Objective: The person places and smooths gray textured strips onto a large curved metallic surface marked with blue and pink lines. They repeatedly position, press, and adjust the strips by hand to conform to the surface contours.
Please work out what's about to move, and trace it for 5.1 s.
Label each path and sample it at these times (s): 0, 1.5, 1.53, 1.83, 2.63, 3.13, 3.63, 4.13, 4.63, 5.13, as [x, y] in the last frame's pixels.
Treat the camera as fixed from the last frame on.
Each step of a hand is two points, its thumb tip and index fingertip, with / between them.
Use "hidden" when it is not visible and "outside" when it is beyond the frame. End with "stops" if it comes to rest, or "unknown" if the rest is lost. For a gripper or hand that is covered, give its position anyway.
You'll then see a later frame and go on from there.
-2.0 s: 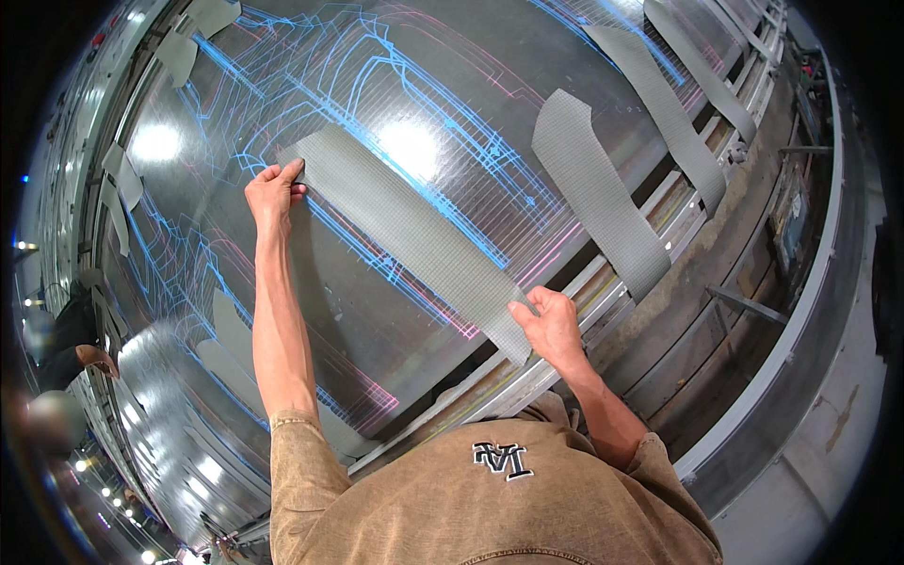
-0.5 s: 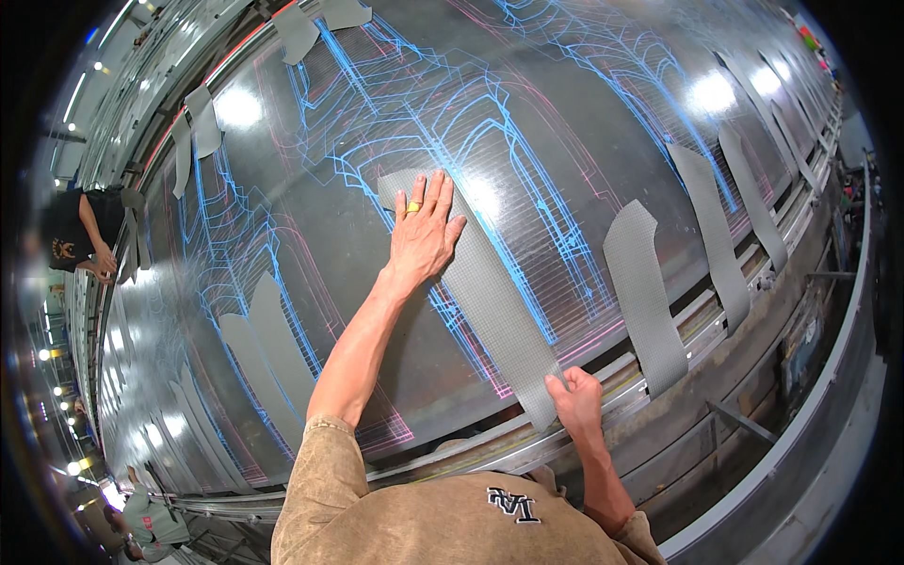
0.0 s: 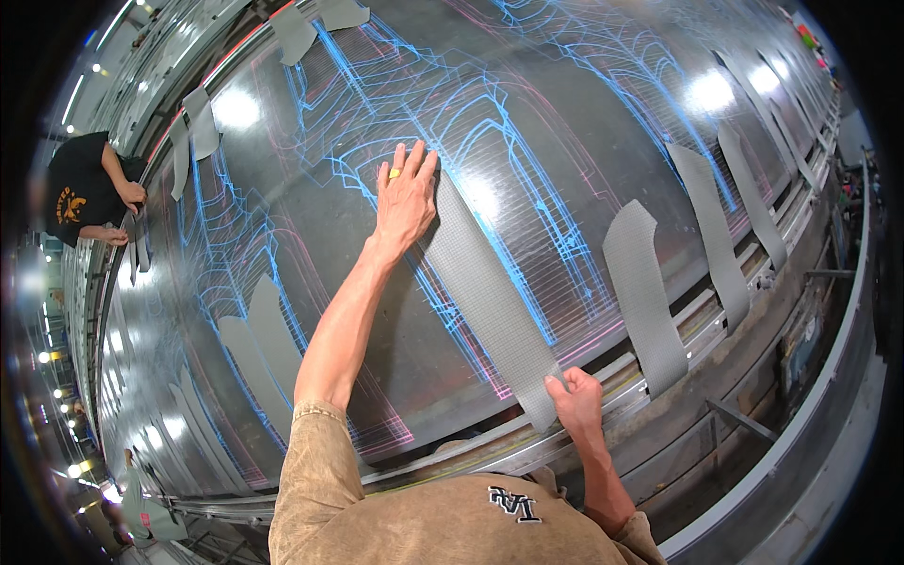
left hand: [426, 181]/[432, 153] [397, 178]/[387, 175] [400, 176]/[391, 177] [401, 178]/[397, 178] [399, 180]/[394, 178] [403, 184]/[399, 181] [396, 183]/[389, 180] [396, 180]/[390, 177] [397, 182]/[388, 181] [405, 181]/[399, 181]

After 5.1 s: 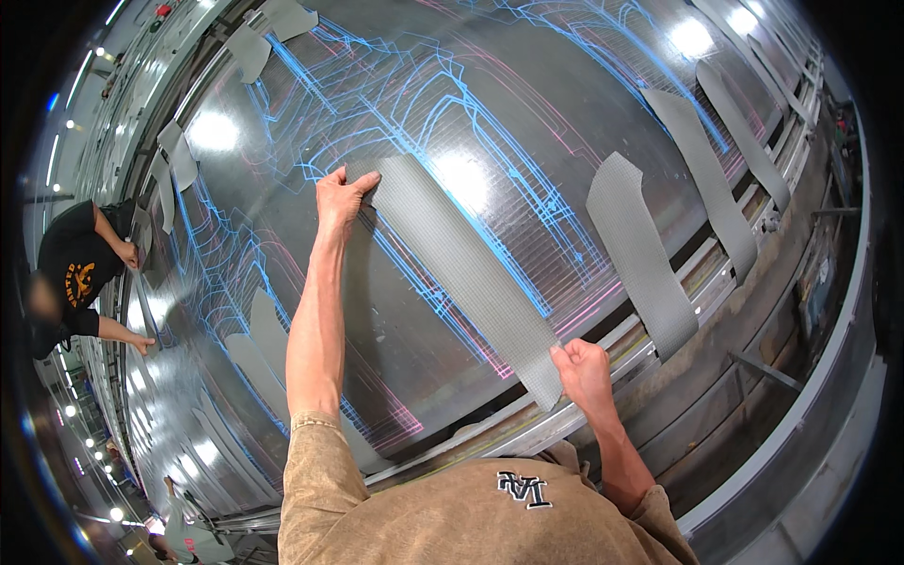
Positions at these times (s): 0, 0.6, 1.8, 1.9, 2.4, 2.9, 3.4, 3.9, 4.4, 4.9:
left hand: [377, 173]/[371, 173] [377, 175]/[372, 174] [376, 179]/[370, 175] [376, 179]/[371, 175] [376, 177]/[360, 168] [441, 200]/[423, 166] [426, 183]/[388, 156] [463, 253]/[434, 207] [434, 203]/[408, 167] unknown

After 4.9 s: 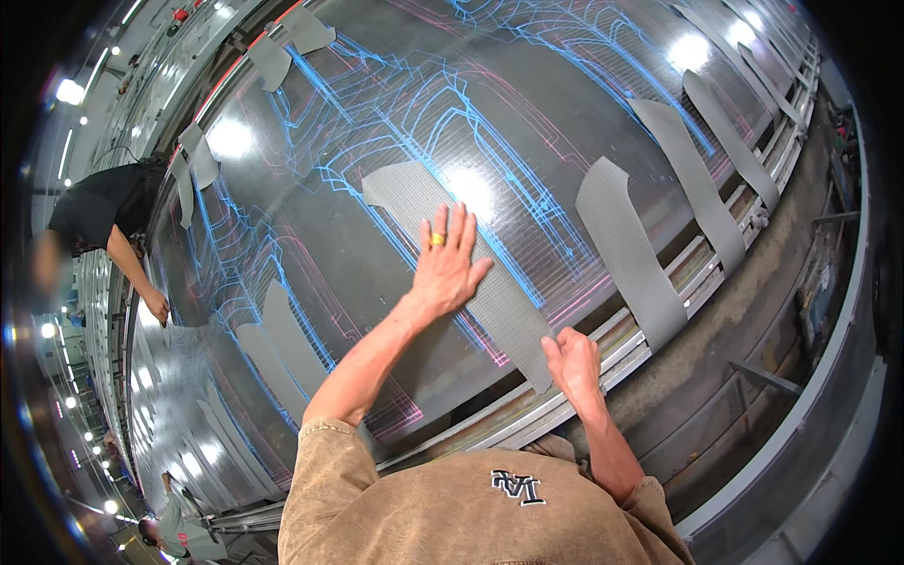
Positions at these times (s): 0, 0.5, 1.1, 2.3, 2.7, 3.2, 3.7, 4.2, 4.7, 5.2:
right hand: [545, 341]/[559, 351] [547, 343]/[561, 341] [551, 330]/[562, 326] [531, 343]/[538, 352] [518, 351]/[538, 363] [564, 358]/[572, 364] [548, 359]/[556, 364] stops

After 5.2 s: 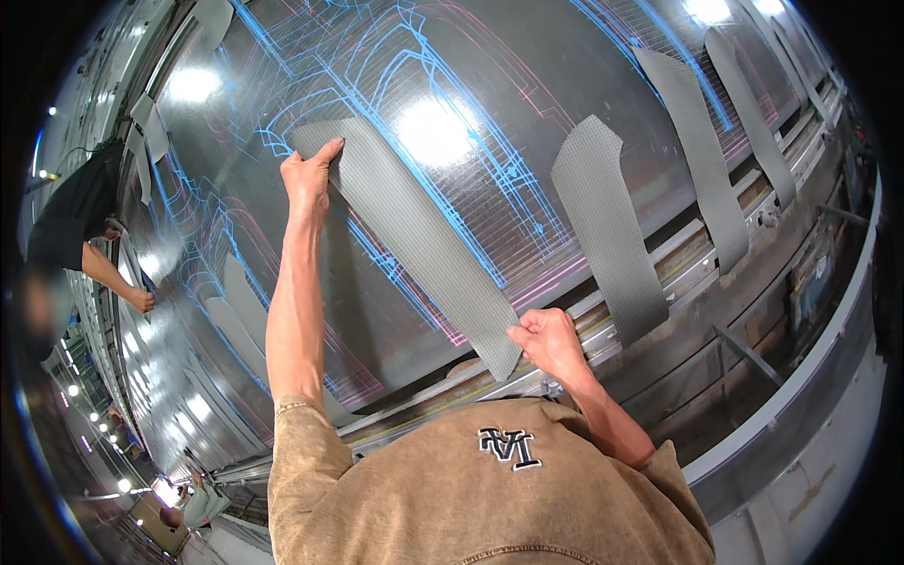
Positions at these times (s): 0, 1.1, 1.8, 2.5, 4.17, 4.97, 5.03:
left hand: [339, 139]/[326, 140] [341, 139]/[333, 139] [342, 141]/[335, 140] [347, 139]/[340, 137] [315, 158]/[276, 154] [371, 160]/[340, 130] [378, 161]/[347, 129]
right hand: [511, 330]/[521, 337] [511, 327]/[523, 335] [510, 328]/[522, 333] [411, 261]/[406, 193] [366, 190]/[367, 139] [403, 284]/[404, 223] [415, 314]/[418, 251]

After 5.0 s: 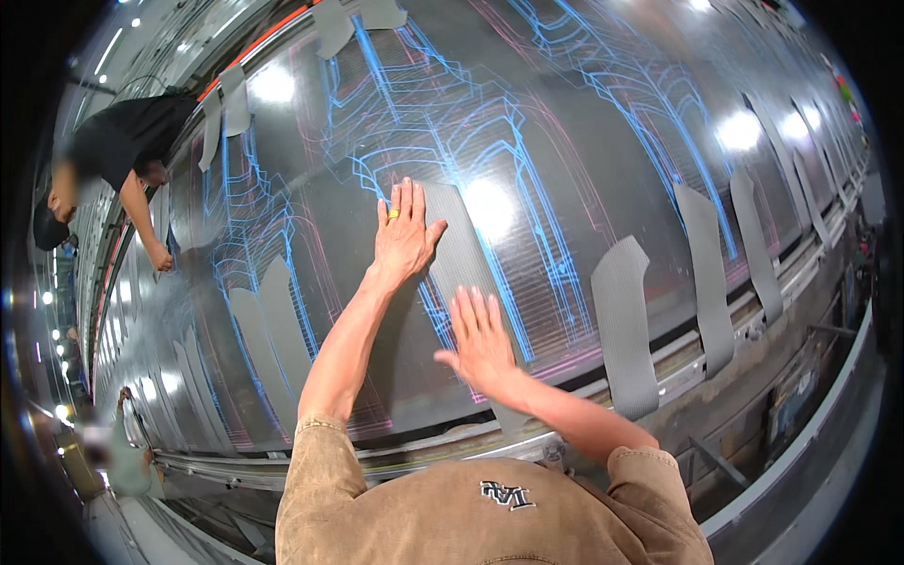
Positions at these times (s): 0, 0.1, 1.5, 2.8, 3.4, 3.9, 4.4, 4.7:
gray textured strip: [623, 326] [623, 326] [617, 326] [535, 285] stops
left hand: [444, 222]/[425, 185] [450, 224]/[432, 187] [548, 384]/[543, 367] [481, 178]/[478, 175] [474, 175]/[468, 168] stops
right hand: [440, 338]/[458, 285] [443, 367]/[463, 313] [630, 393]/[664, 379] [572, 357]/[573, 352] [577, 368]/[584, 369] stops

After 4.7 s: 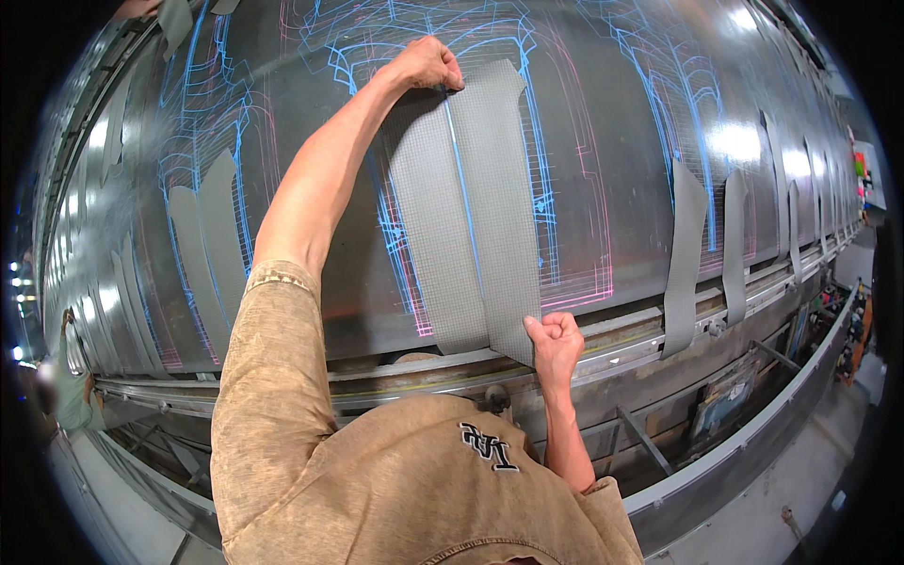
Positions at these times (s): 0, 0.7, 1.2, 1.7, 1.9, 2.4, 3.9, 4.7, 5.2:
left hand: [459, 87]/[454, 80] [456, 89]/[451, 83] [456, 92]/[451, 84] [458, 91]/[452, 85] [458, 91]/[452, 83] [457, 90]/[452, 84] [531, 216]/[536, 163] [519, 280]/[524, 228] [502, 319]/[525, 282]

